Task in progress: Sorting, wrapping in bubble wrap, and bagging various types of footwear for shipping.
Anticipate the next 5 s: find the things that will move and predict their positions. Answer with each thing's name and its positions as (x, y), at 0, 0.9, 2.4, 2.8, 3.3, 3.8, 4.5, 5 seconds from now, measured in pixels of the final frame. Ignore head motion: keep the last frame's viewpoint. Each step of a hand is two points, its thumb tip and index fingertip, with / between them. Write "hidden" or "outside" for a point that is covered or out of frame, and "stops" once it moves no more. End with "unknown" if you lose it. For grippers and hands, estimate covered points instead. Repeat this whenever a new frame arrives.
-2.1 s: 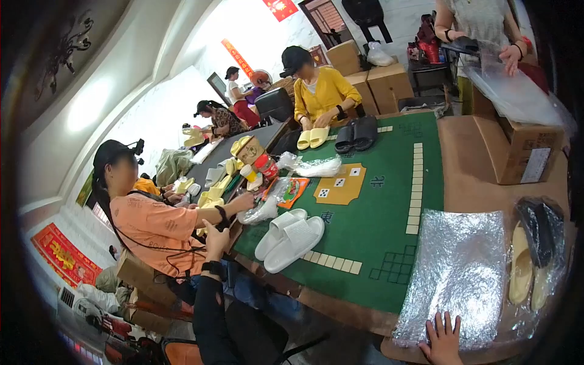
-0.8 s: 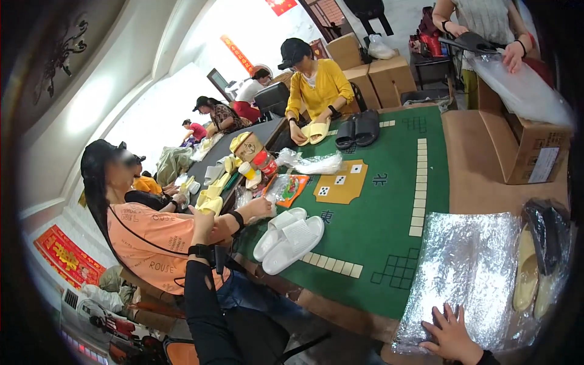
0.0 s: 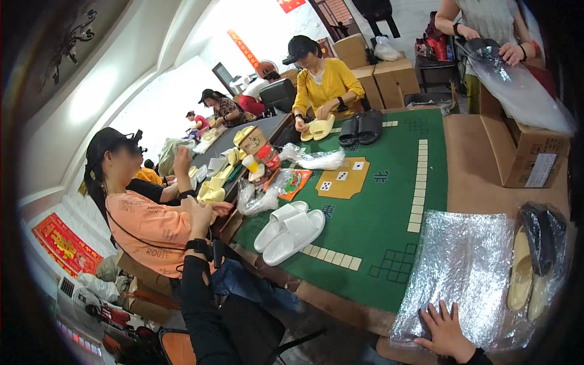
thick stack of clear plastic bags: hidden hidden (78, 299) (78, 299) (78, 299) (78, 299) (93, 340) (113, 336)
left hand: (206, 204)/(184, 195) (218, 208)/(194, 199) (133, 285)/(119, 283) (151, 250)/(149, 233) (123, 303)/(125, 305) (124, 330)/(132, 335) (116, 334)/(124, 347) (146, 341)/(147, 336)
right hand: (413, 343)/(424, 313) (419, 341)/(427, 313) (435, 296)/(442, 279) (439, 301)/(447, 274) (449, 286)/(451, 265) (454, 263)/(458, 252) (468, 246)/(467, 230) (456, 262)/(462, 245)

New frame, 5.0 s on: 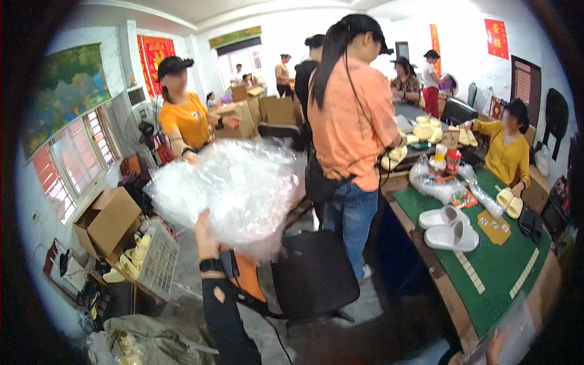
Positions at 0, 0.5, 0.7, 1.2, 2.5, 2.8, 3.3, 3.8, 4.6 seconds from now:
thick stack of clear plastic bags: (228, 193) (492, 213) (545, 254) (514, 338) (498, 347) stops
left hand: (206, 212)/(211, 207) (345, 229)/(365, 230) (470, 249)/(479, 255) (502, 319)/(502, 318) (482, 314)/(493, 295) (491, 311)/(502, 282) outside/(487, 353) (468, 358)/(488, 340) outside/(487, 351)
right hand: (494, 336)/(502, 329) (475, 338)/(488, 330) (478, 340)/(490, 332) unknown

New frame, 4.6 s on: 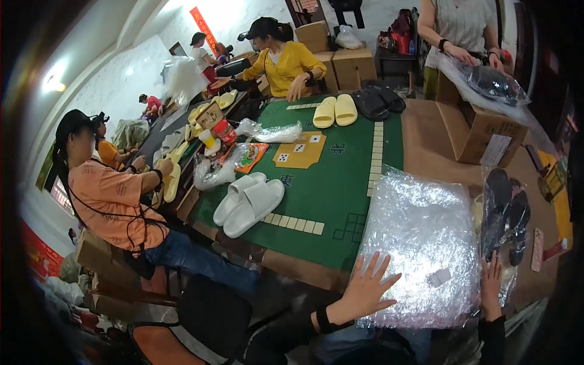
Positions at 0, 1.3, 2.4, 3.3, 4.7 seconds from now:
bagged pair of black slippers: (505, 217) hidden hidden hidden outside
green woven sack: (503, 352) (503, 352) (484, 357) (502, 356) outside
left hand: (394, 300)/(401, 271) (377, 318)/(402, 299) outside/(458, 360) (473, 340)/(474, 342) (480, 338)/(479, 341)

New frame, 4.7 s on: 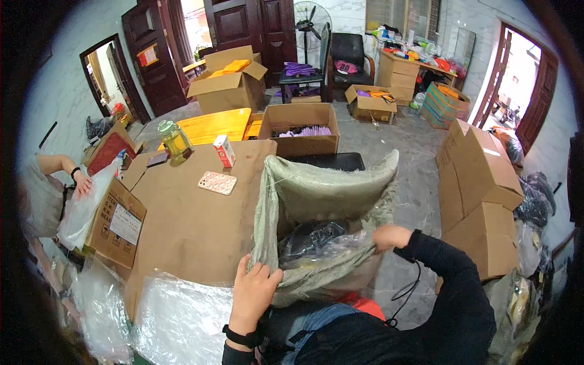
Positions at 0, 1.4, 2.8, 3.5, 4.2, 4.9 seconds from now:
green woven sack: (324, 228) (277, 250) stops
left hand: (271, 278)/(275, 278) (249, 355)/(227, 351) outside/(196, 360) (204, 356)/(186, 363) (211, 358)/(186, 363) outside
right hand: (378, 252)/(375, 243) (226, 352)/(208, 351) (233, 352)/(210, 342) (234, 343)/(211, 331) (241, 356)/(215, 344) (236, 362)/(210, 350)

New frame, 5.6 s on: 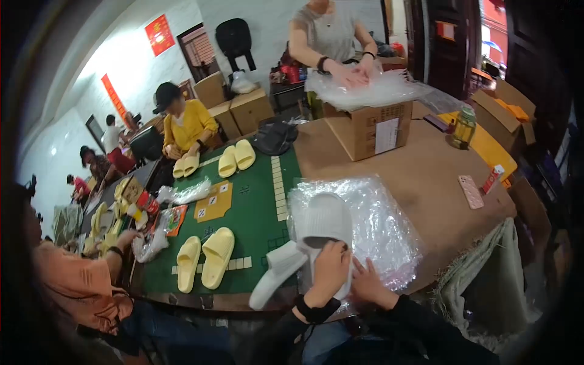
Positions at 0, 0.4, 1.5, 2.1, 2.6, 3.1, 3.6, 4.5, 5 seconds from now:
white slipper: (327, 237) (327, 262) (342, 236) (373, 221) (370, 228) (367, 228) (367, 227) (372, 233) (372, 245)
white slipper: (277, 273) (283, 276) (339, 256) (335, 251) (344, 254) (344, 259) (343, 260) (355, 265) (370, 287)
left hand: (344, 256)/(340, 252) (275, 295)/(265, 288) (328, 255)/(340, 256) (327, 256)/(338, 259) (342, 257)/(347, 262) (356, 287)/(346, 277) (357, 307)/(354, 287) (355, 302)/(356, 283) (348, 292)/(347, 279)
right hand: (343, 294)/(340, 272) (344, 301)/(335, 283) (350, 281)/(352, 255) (390, 263)/(387, 252) (374, 274)/(369, 258) (360, 271)/(359, 253) (354, 258)/(362, 246) (363, 261)/(360, 245) (400, 291)/(389, 264)

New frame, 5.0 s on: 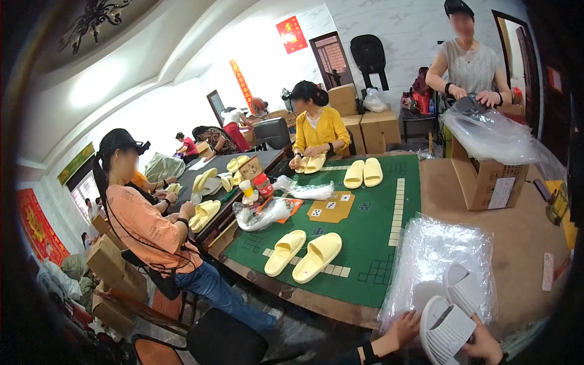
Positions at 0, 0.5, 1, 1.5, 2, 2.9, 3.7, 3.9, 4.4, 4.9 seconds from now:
white slipper: (464, 294) (421, 334) (434, 338) (480, 307) (481, 287) (482, 285) (481, 295) (479, 295) (501, 283) (526, 257)
white slipper: (444, 330) outside outside (453, 345) (447, 313) (449, 288) (450, 296) (452, 287) (478, 271) (507, 253)
single clear plastic bag: hidden hidden (447, 284) (454, 290) (464, 291) (464, 282) (465, 295) (464, 293) (488, 280) (515, 259)
left hand: (414, 332)/(422, 320) (409, 332)/(416, 316) (421, 314)/(422, 309) (435, 313)/(441, 305) (453, 340)/(464, 329) (465, 324)/(472, 316) (425, 321)/(429, 307) (433, 313)/(437, 299) (433, 341)/(439, 322) (422, 339)/(425, 323)
right hand: (458, 346)/(464, 318) outside/(431, 359) outside (458, 348)/(458, 335) (456, 324)/(464, 317) (483, 323)/(487, 313) (472, 322)/(491, 294) (444, 350)/(470, 311) (508, 306)/(515, 284) (439, 335)/(441, 317)

